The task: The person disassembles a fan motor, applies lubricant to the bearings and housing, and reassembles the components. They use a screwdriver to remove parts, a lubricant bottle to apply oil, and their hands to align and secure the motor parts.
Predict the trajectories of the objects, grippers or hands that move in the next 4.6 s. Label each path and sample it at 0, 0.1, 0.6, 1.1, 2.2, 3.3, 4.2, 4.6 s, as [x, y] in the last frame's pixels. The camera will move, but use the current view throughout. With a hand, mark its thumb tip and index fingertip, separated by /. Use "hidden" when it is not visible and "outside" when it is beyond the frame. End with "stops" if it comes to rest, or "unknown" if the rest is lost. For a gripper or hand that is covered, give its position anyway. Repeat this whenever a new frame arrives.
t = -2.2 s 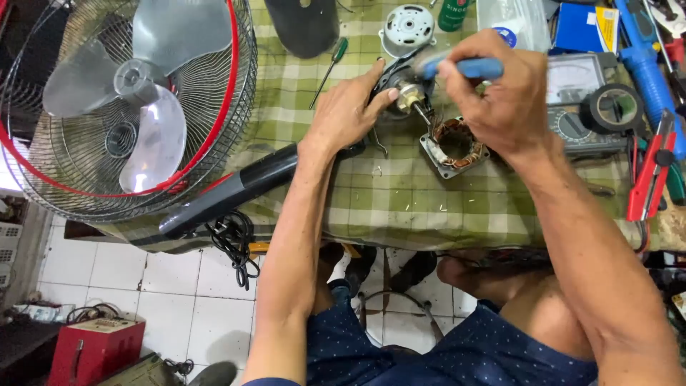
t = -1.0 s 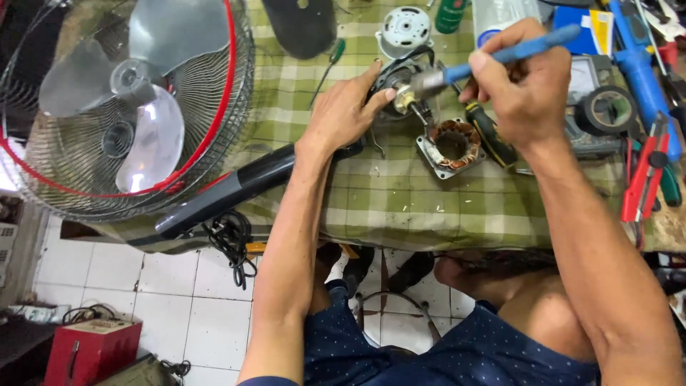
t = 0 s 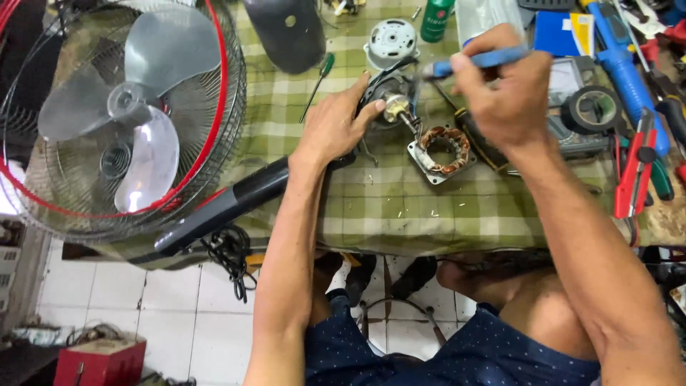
blue-handled brush: [466, 64] [455, 79] [459, 74] [422, 95] [450, 72] [440, 80] [492, 54] [617, 59]
left hand: [381, 101]/[366, 74] [381, 104]/[365, 73] [381, 104]/[365, 75] [383, 97]/[368, 74] [384, 104]/[366, 73] [374, 113]/[371, 69] [380, 104]/[366, 71] [373, 103]/[369, 74]
right hand: [456, 55]/[463, 61] [442, 75]/[446, 81] [446, 69]/[449, 73] [410, 90]/[417, 94] [440, 64]/[451, 67] [431, 74]/[440, 80] [471, 45]/[481, 47] [602, 56]/[614, 45]

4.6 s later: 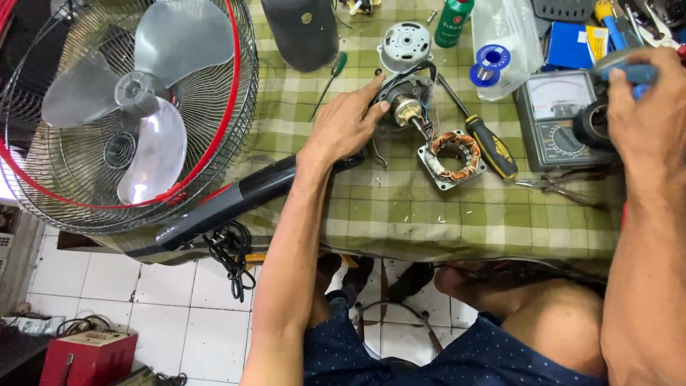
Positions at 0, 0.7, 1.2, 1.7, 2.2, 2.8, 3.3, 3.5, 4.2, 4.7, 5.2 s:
blue-handled brush: [632, 73] [644, 84] stops
metal rotor with shaft: [408, 110] [408, 110] [408, 111] [414, 123] [416, 130] [419, 139] [413, 141] [411, 139] [412, 142] [405, 145] [405, 145]
left hand: [386, 104]/[383, 75] [386, 96]/[382, 75] [378, 98]/[380, 89] [378, 102]/[380, 97] [385, 116]/[383, 102] [387, 124]/[384, 106] [389, 124]/[384, 106] [386, 120]/[381, 104] [374, 162]/[362, 109] [368, 156]/[361, 110] [379, 159]/[363, 107]
right hand: [617, 69]/[630, 59] [488, 120]/[511, 81] [413, 135]/[433, 141] [421, 148]/[443, 153] [423, 156]/[440, 168] [425, 168]/[442, 179] [419, 173]/[441, 186] [418, 164]/[436, 179] [410, 176]/[434, 186] [446, 205]/[459, 124] [460, 194]/[469, 120]

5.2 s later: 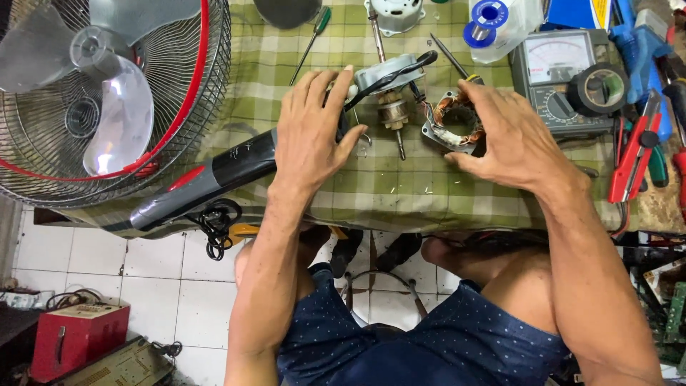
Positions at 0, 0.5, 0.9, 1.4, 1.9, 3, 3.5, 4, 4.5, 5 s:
left hand: [365, 128]/[347, 69] [389, 144]/[377, 119] [406, 130]/[385, 118] [407, 108]/[389, 109] [409, 112]/[385, 105] [405, 115]/[383, 105] [405, 116]/[379, 103] [398, 110]/[384, 98] [399, 102]/[386, 100] [398, 102]/[386, 98]
right hand: [449, 165]/[462, 85] [428, 156]/[442, 99] [423, 125]/[434, 85] [405, 57]/[422, 58] [418, 56]/[428, 58] [430, 85]/[415, 82] [433, 73]/[433, 70] [407, 82]/[409, 66] [413, 85]/[414, 71] [397, 32]/[401, 36]

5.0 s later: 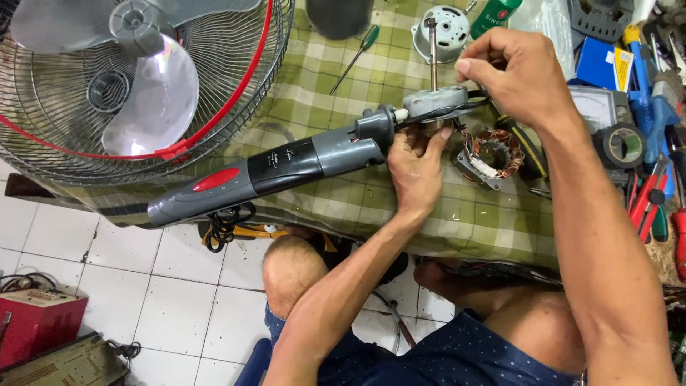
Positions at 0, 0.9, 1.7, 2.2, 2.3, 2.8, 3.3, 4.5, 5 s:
metal rotor with shaft: [433, 124] [447, 127] [444, 141] [446, 139] [447, 139] [448, 148] stops
left hand: [447, 129]/[431, 123] [456, 134]/[435, 126] [459, 150]/[430, 139] [461, 147]/[431, 137] [464, 146]/[434, 138] [467, 158]/[432, 147] [468, 160]/[430, 151] [452, 156]/[439, 146] [455, 149]/[439, 145]
right hand: [459, 64]/[462, 68] [463, 106]/[463, 82] [466, 111]/[463, 80] [490, 127]/[470, 112] [485, 124]/[466, 106] [488, 130]/[473, 110] [487, 130]/[474, 113] [474, 137]/[464, 114] [470, 141]/[462, 114]

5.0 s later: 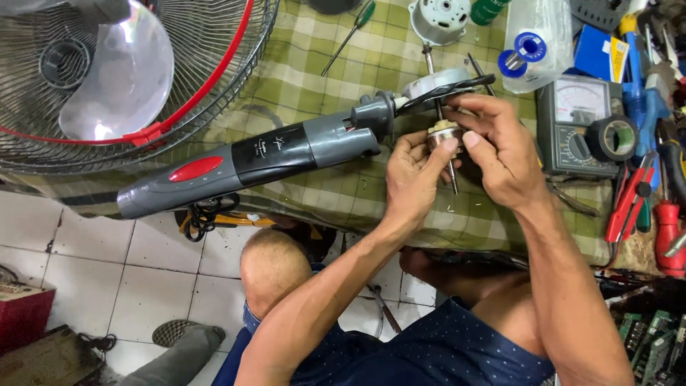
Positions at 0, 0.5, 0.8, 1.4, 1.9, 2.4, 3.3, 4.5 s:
left hand: [454, 141]/[436, 135] [446, 142]/[438, 132] [446, 141]/[440, 131] [451, 141]/[439, 131] [447, 140]/[436, 130] [443, 139]/[439, 132] [445, 139]/[444, 129] [436, 137]/[445, 132]
right hand: [473, 133]/[465, 104] [549, 123]/[537, 94] [540, 196]/[544, 163] [542, 218]/[553, 169] [462, 150]/[474, 93] [450, 152]/[462, 93] [450, 149]/[465, 87] [450, 148]/[471, 82]

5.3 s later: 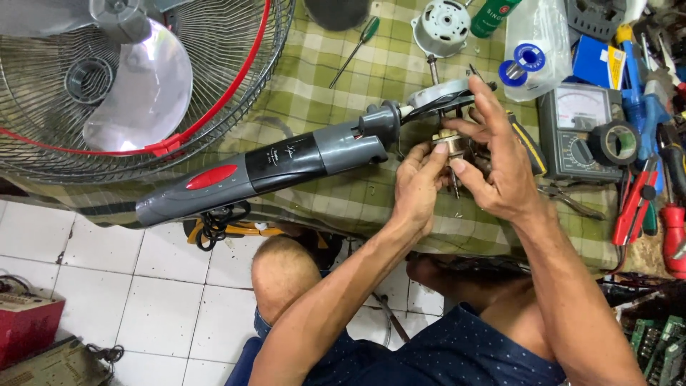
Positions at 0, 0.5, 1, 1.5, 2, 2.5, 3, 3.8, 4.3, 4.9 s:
right hand: [456, 157]/[477, 96] [452, 154]/[476, 93] [502, 262]/[521, 209] [458, 165]/[473, 98] [445, 163]/[464, 98] [449, 157]/[474, 87] [451, 160]/[476, 89] [457, 162]/[482, 86] [483, 160]/[513, 78] [478, 292]/[481, 255]

